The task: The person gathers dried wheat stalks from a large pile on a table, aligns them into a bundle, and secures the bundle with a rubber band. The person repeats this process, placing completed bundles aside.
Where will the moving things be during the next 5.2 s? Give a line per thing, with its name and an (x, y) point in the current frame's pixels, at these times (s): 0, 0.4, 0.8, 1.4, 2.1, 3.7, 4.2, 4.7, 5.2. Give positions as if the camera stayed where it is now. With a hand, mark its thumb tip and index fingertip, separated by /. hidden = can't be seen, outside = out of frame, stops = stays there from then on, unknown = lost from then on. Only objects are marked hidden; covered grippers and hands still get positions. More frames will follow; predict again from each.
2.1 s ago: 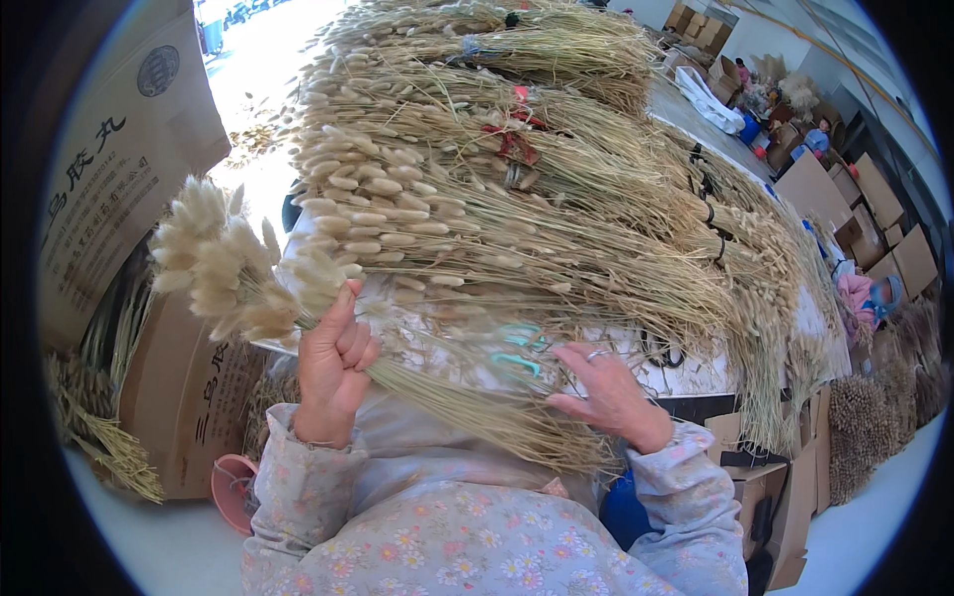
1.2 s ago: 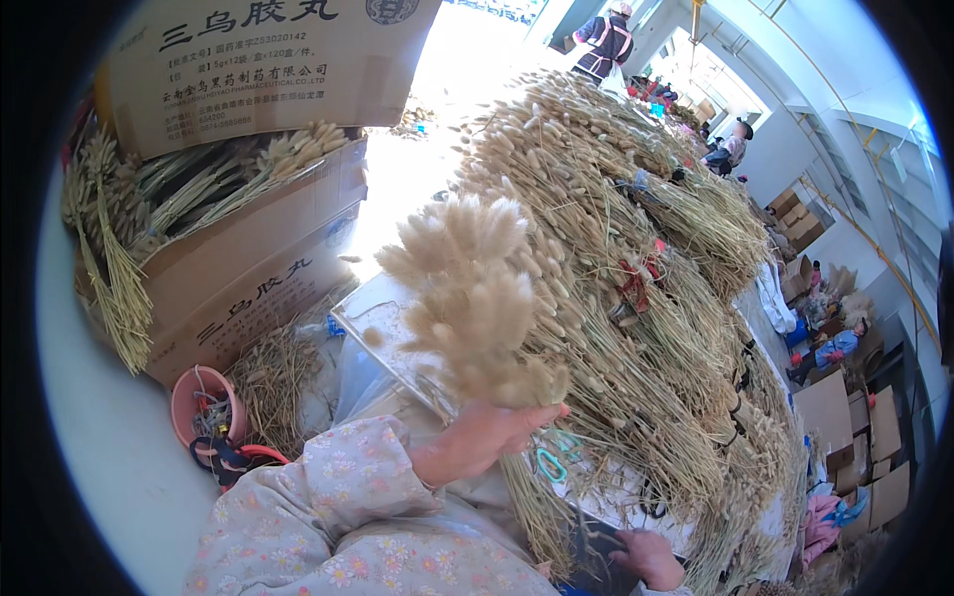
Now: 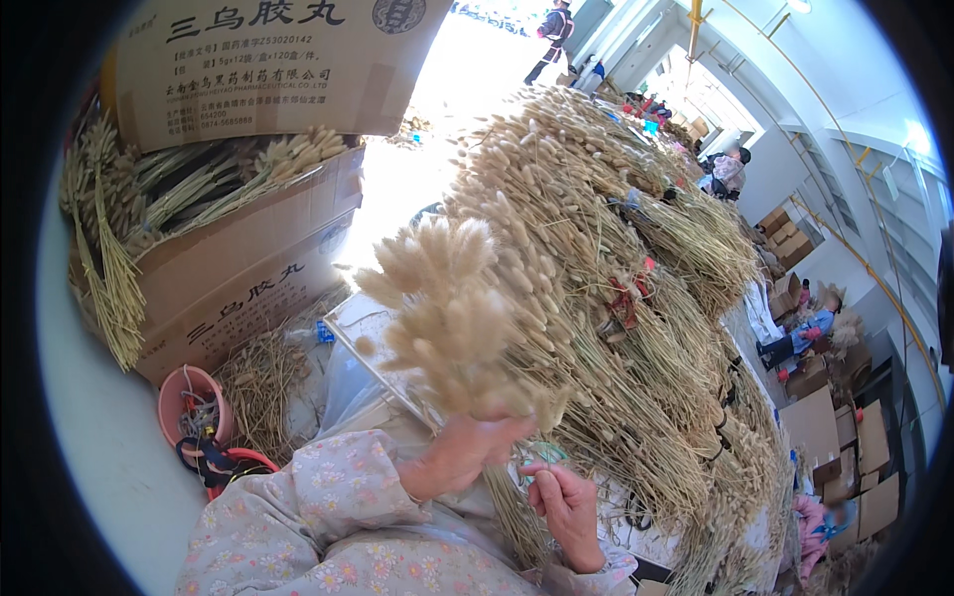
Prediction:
bundle of dried bunny-tail grass stalks: (470, 365) (478, 370) (485, 375) (485, 377) (461, 391) (444, 394) (438, 382) (420, 386) (392, 406)
left hand: (529, 417)/(517, 427) (541, 439)/(547, 433) (551, 449)/(561, 455) (547, 474)/(574, 448) (525, 429)/(557, 472) (478, 445)/(456, 498) (488, 418)/(521, 391) (454, 389)/(448, 444) (443, 411)/(433, 456)
right hand: (539, 473)/(523, 469) (544, 478)/(527, 475) (554, 487)/(541, 485) (533, 490)/(537, 488) (531, 491)/(546, 483) (476, 504)/(474, 521) (479, 460)/(489, 450) (456, 482)/(455, 493) (434, 490)/(447, 480)

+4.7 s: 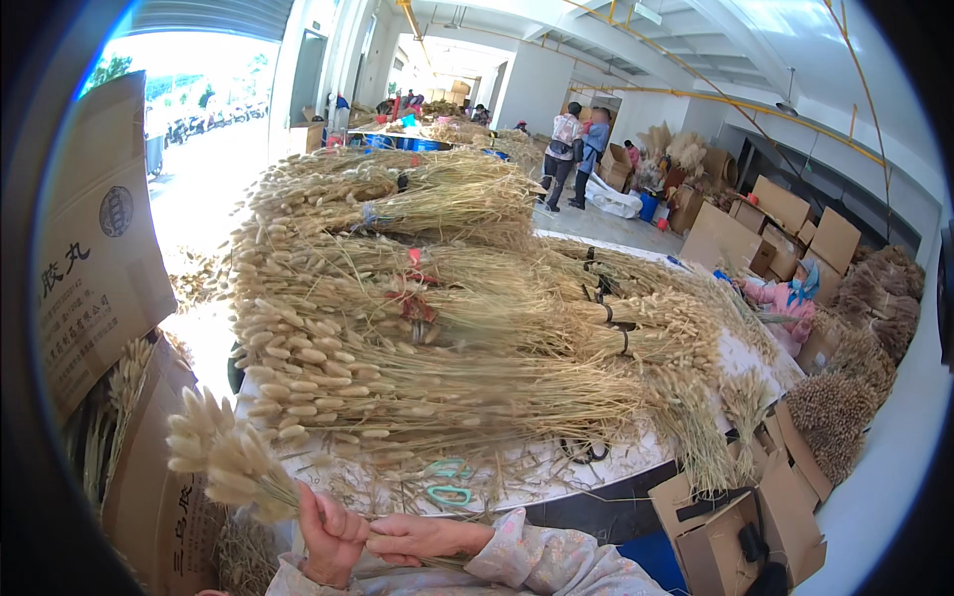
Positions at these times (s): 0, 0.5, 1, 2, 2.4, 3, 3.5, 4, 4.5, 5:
bundle of dried bunny-tail grass stalks: (280, 495) (279, 521) (290, 530) (293, 524) (295, 522) (294, 516) (247, 499) (236, 509) (238, 513) (228, 510)
left hand: (299, 482)/(329, 524) (308, 502)/(331, 539) (316, 515)/(337, 551) (325, 511)/(341, 544) (328, 509)/(344, 544) (323, 503)/(340, 534) (295, 487)/(301, 469) (273, 490)/(290, 488) (281, 499)/(295, 497) (279, 505)/(284, 493)
right hand: (370, 547)/(384, 554) (372, 562)/(376, 547) (468, 517)/(474, 510) (408, 503)/(413, 490) (437, 447)/(440, 445) (430, 399)/(428, 392) (376, 480)/(379, 478) (346, 497)/(342, 492) (327, 487)/(318, 478) (267, 506)/(258, 494)

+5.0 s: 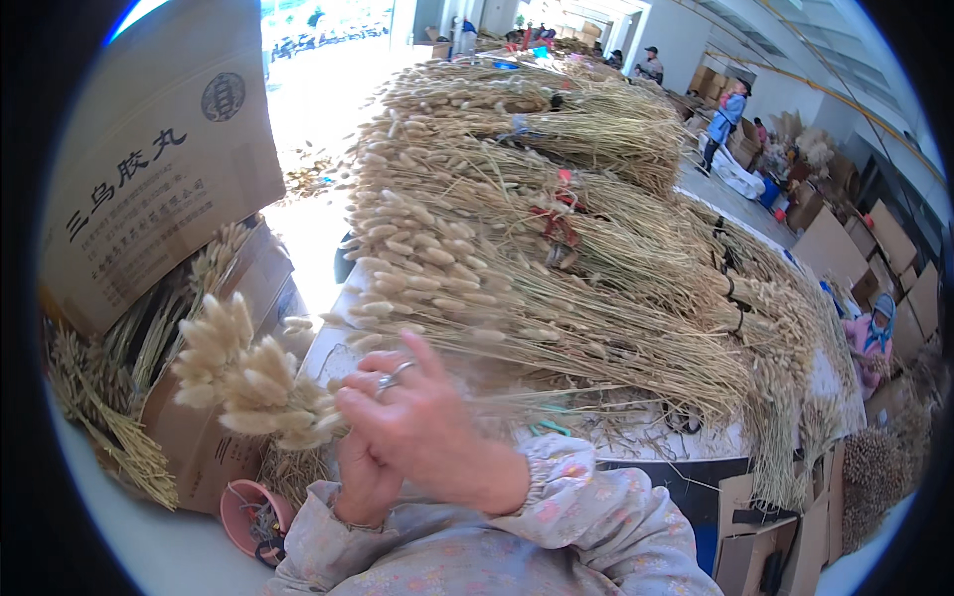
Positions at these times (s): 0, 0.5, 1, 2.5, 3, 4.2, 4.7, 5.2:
bundle of dried bunny-tail grass stalks: (310, 413) (325, 403) (298, 401) (255, 374) (245, 373) (249, 364) (253, 368) (237, 367)
left hand: (372, 412)/(381, 400) (346, 402)/(372, 390) (315, 391)/(335, 393) (287, 374)/(303, 360) (276, 357)/(290, 354) (290, 353)/(311, 352) (290, 355)/(310, 350) (268, 360)/(292, 355)
right hand: (364, 416)/(356, 400) (383, 423)/(387, 381) (596, 387)/(595, 380) (363, 392)/(365, 387) (352, 384)/(367, 375) (404, 392)/(411, 387) (470, 390)/(478, 391) (488, 408)/(479, 375)

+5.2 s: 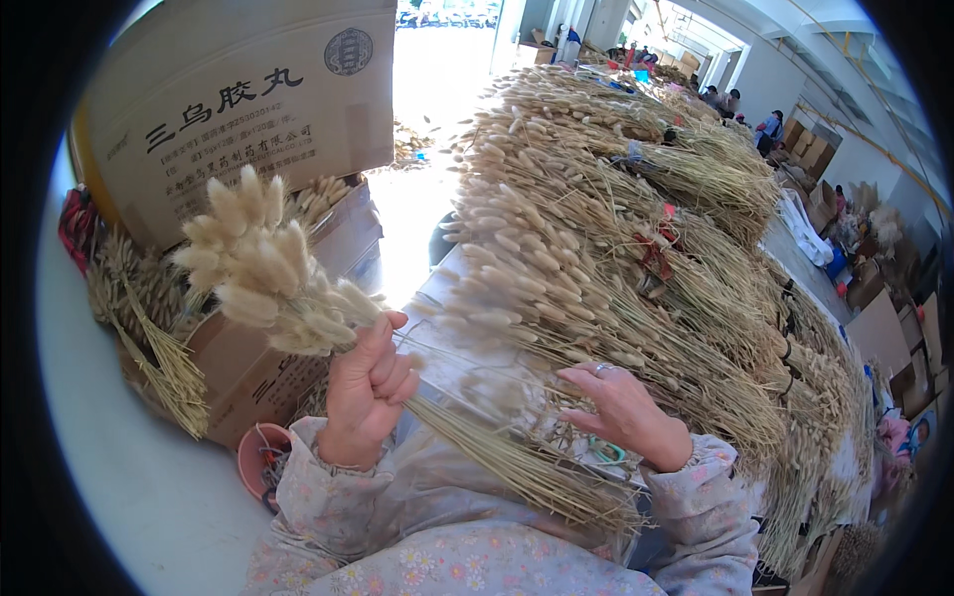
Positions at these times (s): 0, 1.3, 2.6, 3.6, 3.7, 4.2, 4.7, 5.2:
bundle of dried bunny-tail grass stalks: (337, 320) (336, 316) (319, 320) (290, 348) (296, 342) (301, 322) (314, 302) (320, 299)
left hand: (375, 322)/(400, 322) (373, 313)/(398, 316) (343, 321)/(365, 325) (312, 352)/(333, 360) (319, 348)/(340, 355) (337, 330)/(357, 335) (380, 304)/(412, 304) (403, 311)/(422, 304)
right hand: (567, 413)/(567, 381) (551, 397)/(555, 391) (636, 441)/(639, 440) (583, 404)/(588, 402) (587, 403)/(591, 400) (588, 375)/(589, 373) (498, 375)/(499, 365) (489, 374)/(491, 366)

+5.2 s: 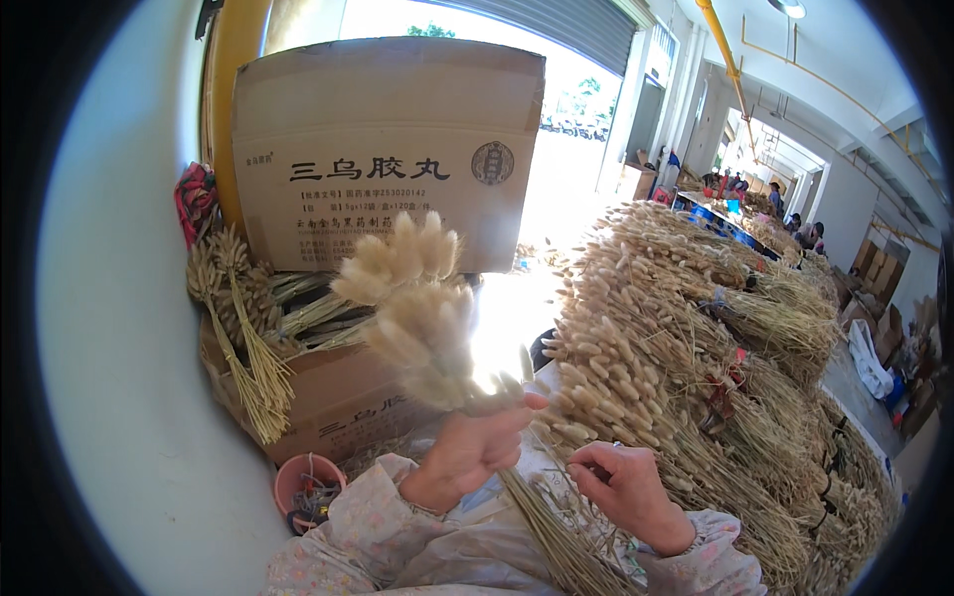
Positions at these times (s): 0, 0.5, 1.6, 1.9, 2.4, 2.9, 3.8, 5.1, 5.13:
bundle of dried bunny-tail grass stalks: (455, 380) (465, 386) (484, 381) (486, 377) (465, 375) (468, 378) (481, 395) (509, 400) (510, 400)
left hand: (522, 408)/(536, 406) (523, 406)/(537, 412) (565, 402)/(554, 406) (559, 402)/(548, 408) (526, 390)/(542, 394) (533, 395)/(555, 399) (538, 409)/(559, 406) (566, 422)/(555, 440) (568, 423)/(561, 440)
right hand: (572, 469)/(575, 464) (595, 488)/(602, 489) (559, 370)/(551, 360) (582, 379)/(576, 374) (566, 430)/(563, 423) (576, 461)/(581, 447) (598, 499)/(582, 515) (597, 479)/(575, 485) (597, 473)/(575, 480)

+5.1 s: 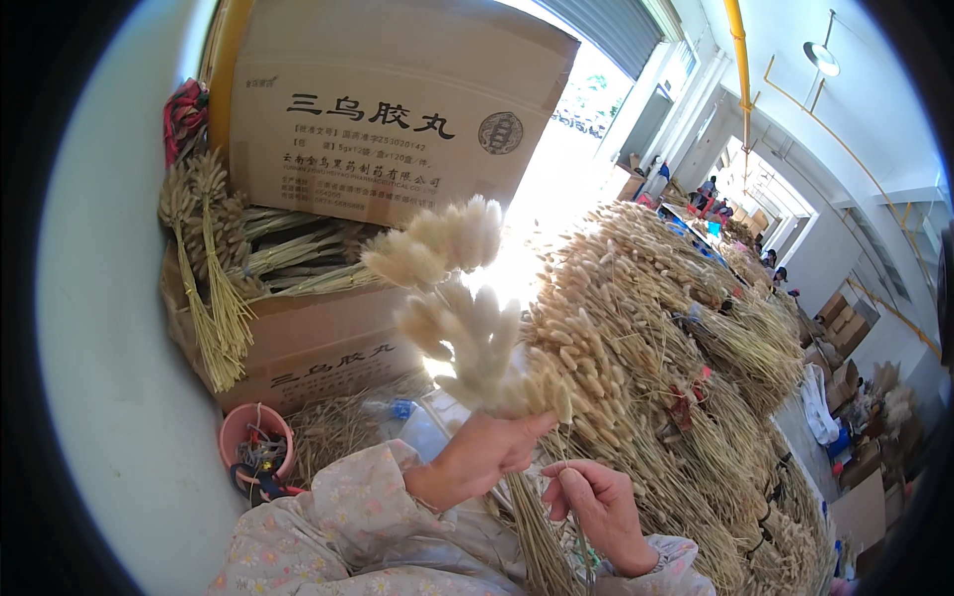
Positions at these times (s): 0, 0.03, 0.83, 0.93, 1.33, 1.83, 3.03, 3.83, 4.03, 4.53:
bundle of dried bunny-tail grass stalks: (489, 380) (491, 380) (495, 379) (482, 375) (481, 377) (485, 383) (498, 376) (410, 452) (412, 452) (446, 460)
left hand: (548, 411)/(533, 429) (549, 413)/(540, 429) (552, 414)/(563, 423) (541, 406)/(553, 417) (546, 416)/(565, 399) (547, 409)/(557, 426) (551, 410)/(554, 421) (461, 451)/(469, 472) (447, 454)/(453, 474) (468, 458)/(461, 491)
right hand: (569, 473)/(544, 476) (570, 467)/(545, 471) (566, 452)/(540, 459) (563, 473)/(539, 476) (561, 480)/(552, 475) (544, 485)/(545, 469) (522, 382)/(529, 367) (496, 557)/(501, 547) (478, 565)/(486, 552) (591, 567)/(594, 564)

